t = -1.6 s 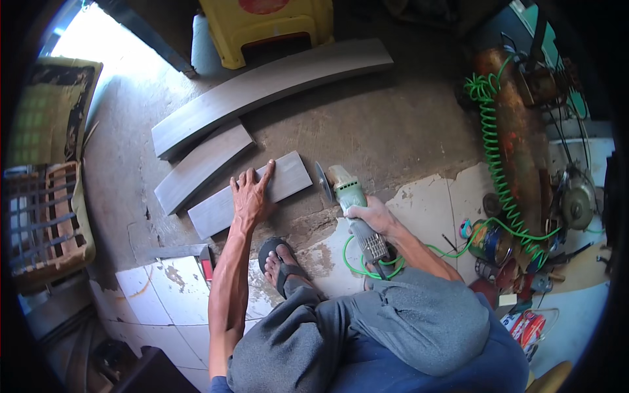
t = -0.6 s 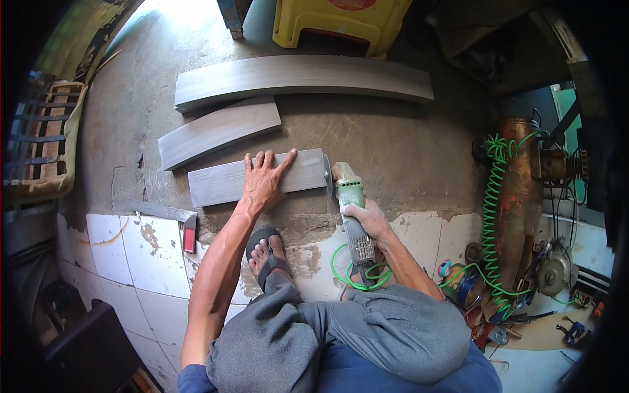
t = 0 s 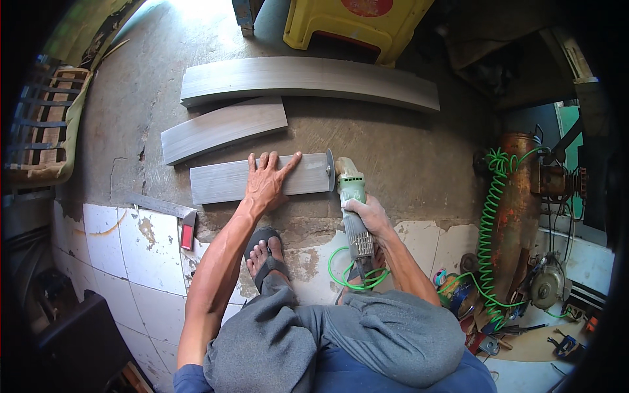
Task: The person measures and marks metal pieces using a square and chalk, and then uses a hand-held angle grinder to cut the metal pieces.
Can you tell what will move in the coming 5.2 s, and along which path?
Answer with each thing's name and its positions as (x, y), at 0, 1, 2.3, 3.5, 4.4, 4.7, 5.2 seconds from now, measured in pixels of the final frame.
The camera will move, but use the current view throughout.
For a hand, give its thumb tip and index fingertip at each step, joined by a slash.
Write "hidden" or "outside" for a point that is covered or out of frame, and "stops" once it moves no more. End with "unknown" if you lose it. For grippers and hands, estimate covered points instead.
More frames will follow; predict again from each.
green angle grinder: (354, 208) (354, 222) (355, 224) (363, 228) (352, 222) (352, 216) (352, 206)
left hand: (283, 193)/(299, 150) (282, 193)/(298, 149) (294, 179)/(296, 154) (302, 178)/(301, 149) unknown
right hand: (345, 201)/(345, 200) (345, 218)/(345, 215) (347, 221)/(347, 217) (355, 225)/(355, 219) (343, 217)/(343, 215) (342, 210)/(343, 208) (343, 201)/(344, 199)

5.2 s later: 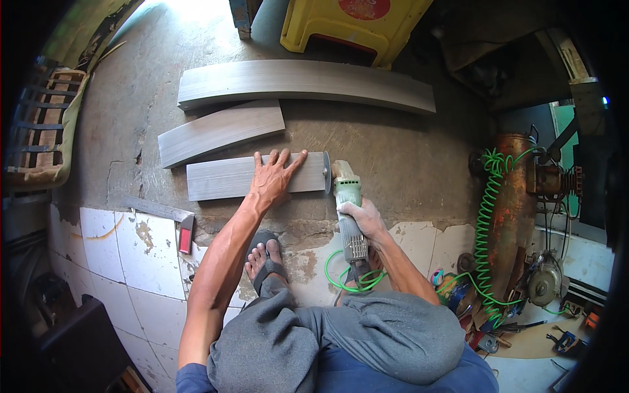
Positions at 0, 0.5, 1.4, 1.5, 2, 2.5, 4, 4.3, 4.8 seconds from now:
green angle grinder: (349, 208) (349, 202) (358, 227) (359, 225) (352, 216) (352, 214) (350, 223) (344, 227) (345, 227)
short rectangular metal tube: (255, 176) (254, 172) (252, 164) (254, 162) (252, 169) (252, 169) (252, 178) stops
right hand: (340, 203)/(341, 201) (341, 197)/(342, 196) (351, 223)/(350, 219) (351, 221)/(350, 216) (344, 213)/(343, 208) (342, 211)/(343, 205) (342, 218)/(341, 216) (336, 224)/(336, 221) (337, 224)/(337, 221)

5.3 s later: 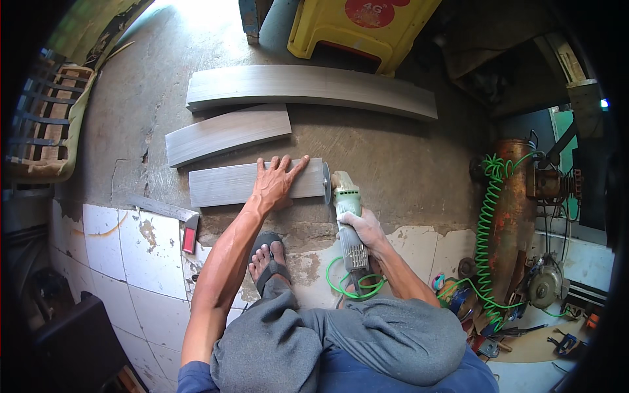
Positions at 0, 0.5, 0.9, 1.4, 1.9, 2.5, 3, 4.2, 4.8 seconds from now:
green angle grinder: (349, 218) (353, 199) (373, 218) (374, 222) (399, 236) (400, 217) (364, 198) stops
short rectangular metal tube: (257, 182) (257, 180) (216, 147) (216, 128) stops
long rectangular metal tube: (313, 84) (313, 84) (313, 84) (321, 86) (321, 80) (326, 188) stops
left hand: (286, 198)/(308, 153) (283, 190)/(306, 153) (246, 163)/(269, 118) (284, 108)/(285, 68) (317, 92)/(347, 48) (304, 206)/(315, 164) (307, 202)/(321, 159) stops
right hand: (341, 214)/(341, 212) (344, 194)/(345, 196) (369, 211)/(365, 213) (369, 219)/(367, 216) (397, 232)/(393, 226) (400, 216)/(392, 207) (358, 192)/(357, 184) stops

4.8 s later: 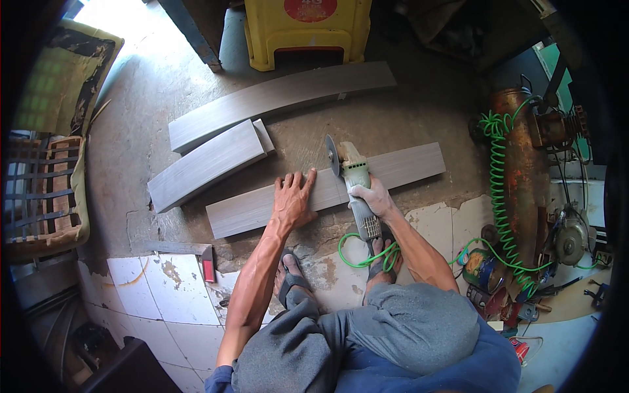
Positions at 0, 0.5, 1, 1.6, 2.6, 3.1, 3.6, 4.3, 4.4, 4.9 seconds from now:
green angle grinder: (360, 191) (361, 194) (363, 199) (365, 206) (369, 215) (373, 220) (383, 213) (373, 219) stops
left hand: (311, 211)/(312, 167) (311, 210)/(312, 165) (311, 210)/(312, 165) (312, 210)/(312, 163) (311, 208)/(311, 161) (311, 206)/(310, 160) (312, 195)/(314, 166) (298, 202)/(310, 158) stops
right hand: (351, 187)/(351, 180) (352, 190)/(352, 184) (355, 196)/(354, 188) (358, 204)/(357, 193) (362, 213)/(360, 202) (366, 220)/(364, 211) (379, 216)/(374, 206) (367, 218)/(365, 212) stops

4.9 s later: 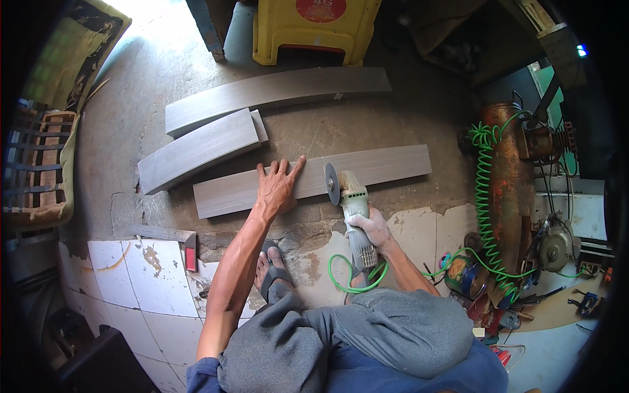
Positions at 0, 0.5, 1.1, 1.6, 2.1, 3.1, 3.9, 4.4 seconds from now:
green angle grinder: (357, 217) (356, 217) (355, 211) (355, 206) (354, 203) (355, 213) (352, 205) (371, 202)
right hand: (350, 216)/(349, 211) (350, 216)/(349, 211) (349, 209)/(348, 206) (347, 205)/(346, 199) (346, 200)/(345, 195) (349, 211)/(348, 209) (345, 201)/(344, 199) (370, 195)/(363, 189)

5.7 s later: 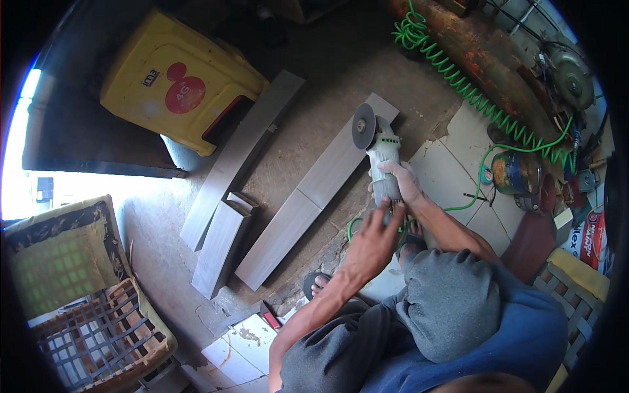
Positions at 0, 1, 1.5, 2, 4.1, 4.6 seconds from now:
green angle grinder: (383, 163) (418, 144) (409, 130) (410, 135) (400, 133) (400, 133)
long rectangular metal tube: (316, 189) (300, 200) (296, 205) (296, 205) (301, 207) (308, 197)
try square with red handle: (255, 313) (250, 319) (248, 322) (252, 322) (315, 172) (310, 193)
left hand: (387, 231)/(391, 201) (297, 245)/(265, 220) (272, 305)/(252, 307) (275, 315)/(261, 328) (298, 248)/(262, 224) (304, 224)/(283, 211)
right hand: (379, 163)/(372, 168) (410, 144)/(417, 133) (399, 129)/(402, 116) (408, 136)/(416, 128) (350, 200)/(364, 207) (336, 212)/(342, 211)

